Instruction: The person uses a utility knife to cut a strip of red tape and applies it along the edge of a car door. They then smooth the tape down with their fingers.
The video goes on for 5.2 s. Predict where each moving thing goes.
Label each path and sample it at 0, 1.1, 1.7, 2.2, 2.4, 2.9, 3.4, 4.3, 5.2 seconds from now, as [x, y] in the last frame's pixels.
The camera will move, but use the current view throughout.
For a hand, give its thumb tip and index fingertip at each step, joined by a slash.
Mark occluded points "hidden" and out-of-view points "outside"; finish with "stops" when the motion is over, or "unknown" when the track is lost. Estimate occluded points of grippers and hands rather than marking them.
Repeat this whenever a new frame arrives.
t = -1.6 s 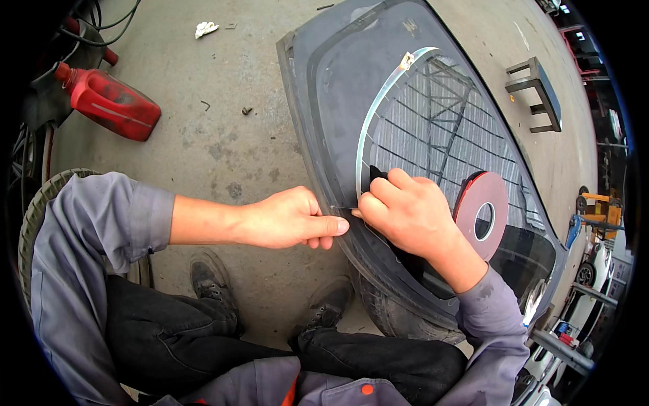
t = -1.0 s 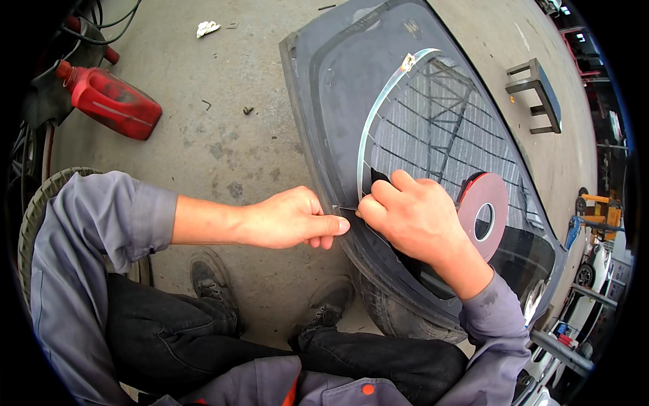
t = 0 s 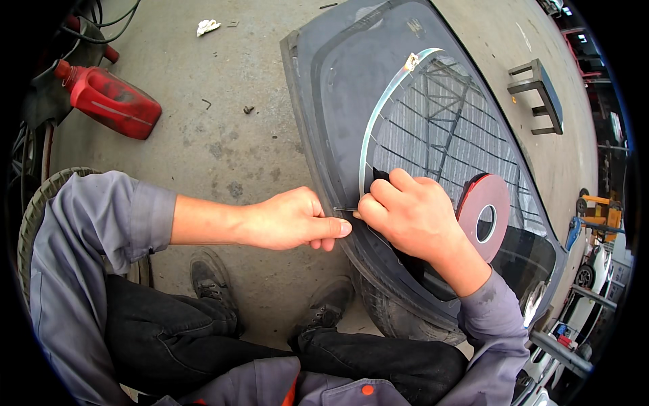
black utility knife: [355, 210] [354, 213] [354, 210] [357, 205] [373, 195] [415, 150] [429, 135] [433, 131] [406, 136]
right hand: [378, 214]/[386, 214] [373, 217]/[384, 216] [375, 213]/[385, 213] [372, 210]/[391, 212] [381, 201]/[403, 204] [410, 156]/[431, 166] [421, 140]/[440, 153] [425, 139]/[445, 153] [399, 146]/[417, 154]

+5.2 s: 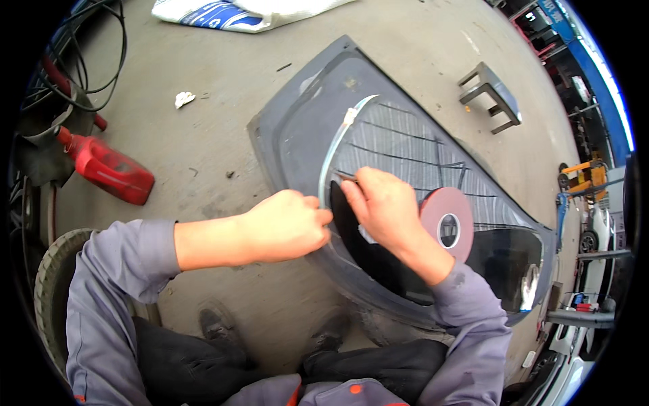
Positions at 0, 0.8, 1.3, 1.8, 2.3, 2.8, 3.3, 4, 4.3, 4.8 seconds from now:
black utility knife: [351, 178] [356, 170] [342, 195] [320, 215] [318, 208] [320, 203] [320, 196] [333, 183] [312, 150] [328, 180]
left hand: [304, 242]/[302, 236] [279, 287]/[271, 281] [304, 248]/[297, 262] [306, 235]/[295, 258] [292, 210]/[278, 234] [303, 228]/[286, 254] [309, 236]/[296, 256] [274, 174]/[270, 188] [270, 167]/[261, 183] [271, 167]/[261, 183]
right hand: [347, 187]/[363, 190] [352, 177]/[369, 183] [339, 199]/[359, 205] [318, 215]/[343, 213] [317, 206]/[342, 205] [320, 197]/[344, 202] [322, 192]/[344, 197] [327, 179]/[349, 186] [306, 149]/[329, 155] [315, 183]/[331, 173]

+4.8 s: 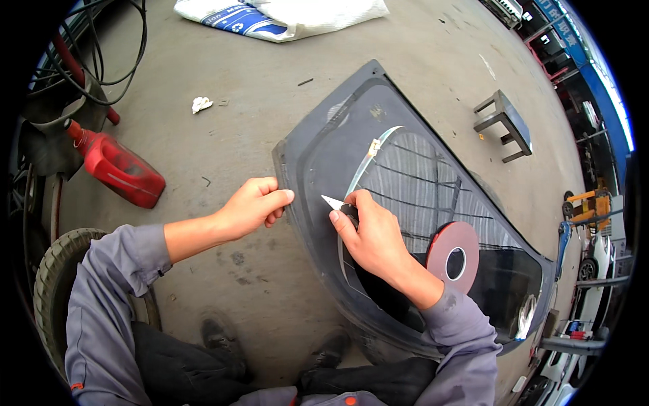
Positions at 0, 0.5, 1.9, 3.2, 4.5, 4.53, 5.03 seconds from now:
black utility knife: [347, 209] [358, 134] [350, 100] [364, 122] stops
roll of red tape: [454, 262] [454, 262] [454, 262] [454, 262] [455, 264] [441, 272] [354, 308]
left hand: [293, 193]/[282, 207] [294, 196]/[280, 209] [300, 202]/[292, 218] [262, 245]/[268, 253] [364, 265]/[375, 232] [369, 268]/[382, 231] [357, 284]/[355, 275]
right hand: [337, 214]/[352, 204] [342, 140]/[359, 137] [336, 105]/[347, 89] [472, 199]/[471, 189] [499, 259]/[503, 243] [497, 263]/[500, 244] [404, 267]/[402, 259]

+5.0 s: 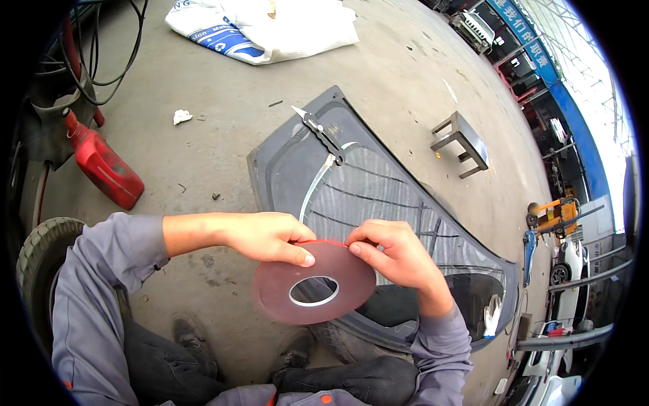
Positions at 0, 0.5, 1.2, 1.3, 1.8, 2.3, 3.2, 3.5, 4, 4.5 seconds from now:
black utility knife: [321, 136] [321, 136] [321, 136] [321, 130] [371, 166] [355, 194] [360, 210] [361, 213] [390, 199] [409, 215]
left hand: [315, 263]/[314, 261] [327, 243]/[325, 239] [336, 221]/[331, 220] [338, 220]/[330, 219] [318, 212]/[311, 209] [348, 235]/[333, 248] [339, 251]/[321, 255] [337, 254]/[318, 256] [347, 239]/[332, 235] [341, 226]/[331, 214]
right hand: [355, 249]/[352, 244] [359, 228]/[357, 224] [326, 152]/[337, 138] [322, 146]/[334, 135] [369, 177]/[372, 176] [356, 200]/[354, 201] [362, 201]/[370, 210] [366, 204]/[371, 218] [394, 191]/[385, 212] [396, 215]/[394, 220]

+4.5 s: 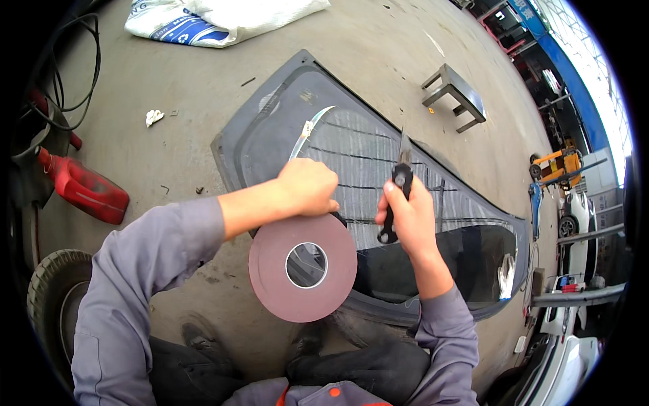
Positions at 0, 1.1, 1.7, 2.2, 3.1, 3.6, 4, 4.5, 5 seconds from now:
black utility knife: [400, 185] [330, 216] [330, 233] [312, 220] [330, 207] [328, 205] [332, 205] [371, 223] [383, 267]
roll of red tape: [305, 265] [309, 267] [301, 269] [298, 274] [304, 268] [303, 266] [304, 265] [308, 267] [302, 241]
left hand: [330, 202]/[317, 190] [307, 189]/[307, 194] [264, 221]/[267, 221] [246, 242]/[257, 245] [264, 296]/[267, 282] [261, 294]/[263, 286] [260, 297]/[264, 290] [247, 284]/[251, 268] [232, 257]/[238, 246]
right hand: [388, 183]/[387, 189] [356, 230]/[357, 222] [329, 251]/[343, 229] [312, 245]/[327, 216] [318, 218]/[331, 197] [319, 216]/[331, 197] [322, 213]/[335, 197] [362, 246]/[375, 230] [362, 266]/[374, 259]

